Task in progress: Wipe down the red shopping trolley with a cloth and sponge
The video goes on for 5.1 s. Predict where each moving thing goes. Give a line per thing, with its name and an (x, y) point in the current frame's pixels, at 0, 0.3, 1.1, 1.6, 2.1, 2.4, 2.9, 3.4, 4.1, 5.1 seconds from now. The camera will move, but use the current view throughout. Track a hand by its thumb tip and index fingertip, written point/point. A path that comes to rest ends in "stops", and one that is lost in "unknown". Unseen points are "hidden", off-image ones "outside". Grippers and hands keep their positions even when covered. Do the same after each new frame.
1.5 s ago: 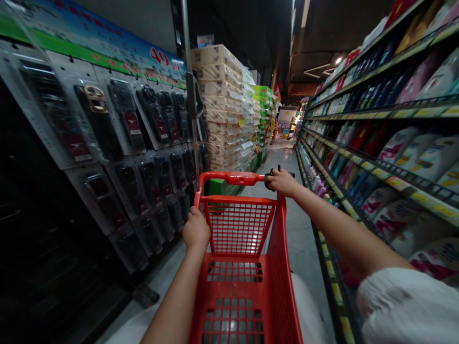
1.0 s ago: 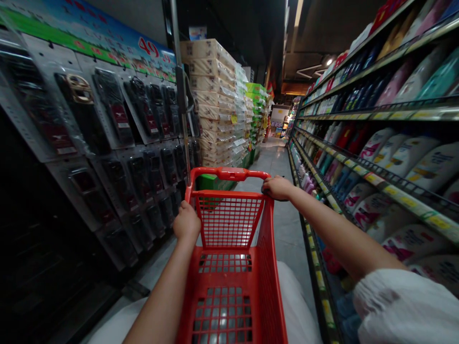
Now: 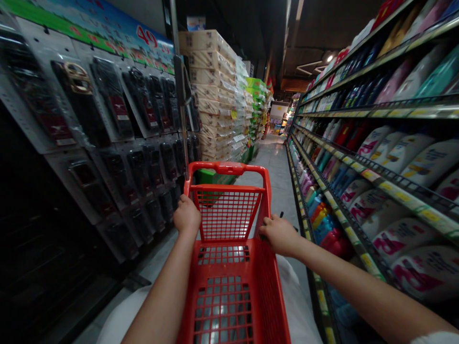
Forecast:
dark grey cloth bunched with a sponge: (265, 230) (264, 220) (201, 189) (190, 190) (193, 204) (189, 192) (214, 183) (204, 187) (213, 188) (184, 137)
left hand: (188, 206)/(186, 202) (186, 206)/(185, 203) (184, 206)/(188, 202) (174, 202)/(189, 202) (167, 200)/(185, 200) (165, 201)/(181, 199) (169, 200)/(184, 201) (186, 203)/(187, 199) (183, 204)/(186, 201) (182, 207)/(183, 202)
right hand: (265, 236)/(264, 236) (255, 214)/(250, 211) (197, 196)/(192, 188) (188, 194)/(183, 188) (191, 200)/(182, 197) (191, 196)/(184, 193) (211, 190)/(211, 182) (206, 191)/(199, 185) (210, 190)/(205, 186) (178, 139)/(186, 128)

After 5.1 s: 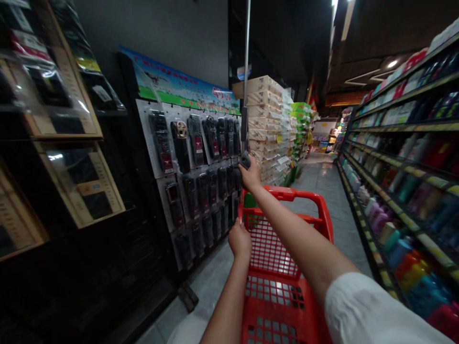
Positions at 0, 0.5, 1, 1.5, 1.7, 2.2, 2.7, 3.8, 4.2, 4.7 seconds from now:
dark grey cloth bunched with a sponge: (245, 161) (250, 139) (240, 112) (239, 144) (238, 160) (272, 208) (261, 207) (317, 218) (312, 252) (262, 222)
left hand: (241, 225)/(241, 220) (239, 226)/(241, 221) (240, 227)/(241, 222) (240, 227)/(241, 222) (241, 226)/(241, 221) (243, 224)/(243, 220) (244, 224)/(243, 220) (246, 222)/(247, 219) (247, 221)/(247, 217) (246, 221)/(242, 210)
right hand: (241, 164)/(247, 154) (246, 144)/(250, 133) (239, 126)/(236, 115) (241, 159)/(234, 146) (241, 173)/(233, 161) (275, 214)/(268, 202) (263, 218)/(256, 203) (321, 222)/(313, 216) (316, 249)/(308, 247) (268, 230)/(264, 217)

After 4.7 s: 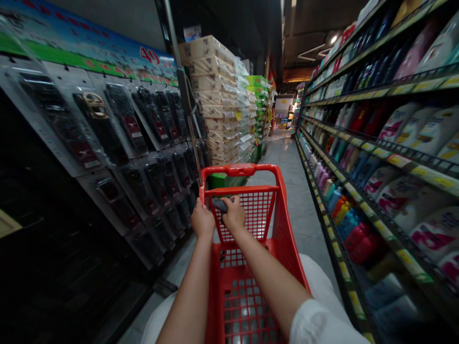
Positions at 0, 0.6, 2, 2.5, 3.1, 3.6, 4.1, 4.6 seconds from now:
dark grey cloth bunched with a sponge: (221, 204) (259, 199) (212, 205) (217, 242) (212, 228) (210, 220) (213, 227) (217, 272)
right hand: (228, 211)/(223, 200) (256, 206)/(263, 192) (211, 215)/(209, 203) (217, 254)/(214, 238) (212, 231)/(210, 220) (210, 227)/(207, 217) (209, 219)/(212, 207) (210, 255)/(209, 246)

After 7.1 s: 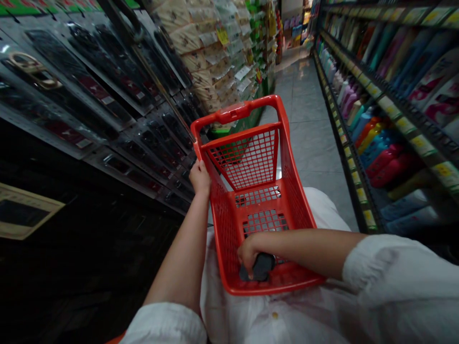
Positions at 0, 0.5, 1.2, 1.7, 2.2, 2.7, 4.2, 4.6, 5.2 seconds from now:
dark grey cloth bunched with a sponge: (259, 267) (248, 269) (236, 241) (213, 233) (219, 197) (222, 190) (228, 219) (229, 229) (232, 246)
right hand: (241, 279)/(239, 268) (236, 287)/(235, 278) (217, 236)/(217, 225) (209, 248)/(207, 239) (214, 190)/(216, 181) (218, 187)/(221, 178) (224, 215)/(224, 205) unknown

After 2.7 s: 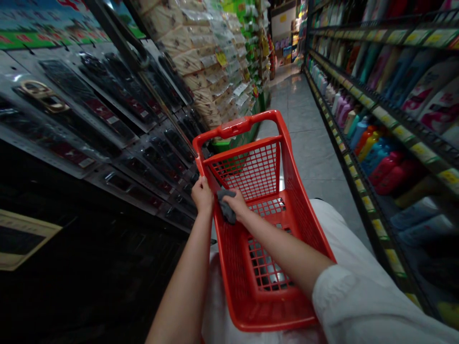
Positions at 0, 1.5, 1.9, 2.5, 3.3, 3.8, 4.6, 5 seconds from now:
dark grey cloth bunched with a sponge: (227, 204) (234, 235) (237, 246) (240, 265) (260, 156) (258, 159) (270, 172) (238, 185)
left hand: (204, 177)/(211, 181) (204, 176)/(211, 179) (203, 177)/(210, 180) (203, 177)/(209, 178) (207, 182)/(201, 175) stops
right hand: (223, 201)/(226, 192) (230, 231)/(230, 220) unknown

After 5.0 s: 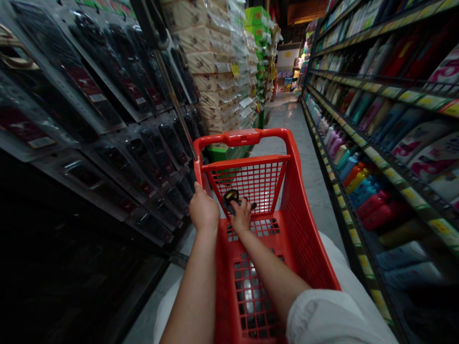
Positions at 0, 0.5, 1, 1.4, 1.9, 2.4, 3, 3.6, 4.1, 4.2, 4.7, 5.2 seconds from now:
dark grey cloth bunched with a sponge: (233, 201) (269, 211) (230, 220) (262, 216) (223, 225) (232, 262) (239, 245) (236, 240) (228, 234) (227, 230) (266, 220) (233, 255)
right hand: (236, 213)/(232, 202) (267, 220)/(263, 215) (232, 224)/(229, 225) (265, 222)/(262, 221) (225, 234)/(217, 224) (235, 273)/(230, 269) (236, 248)/(235, 237) (245, 252)/(235, 242) (227, 235)/(220, 229) (227, 235)/(220, 231) (268, 225)/(265, 219) (239, 264)/(226, 251)

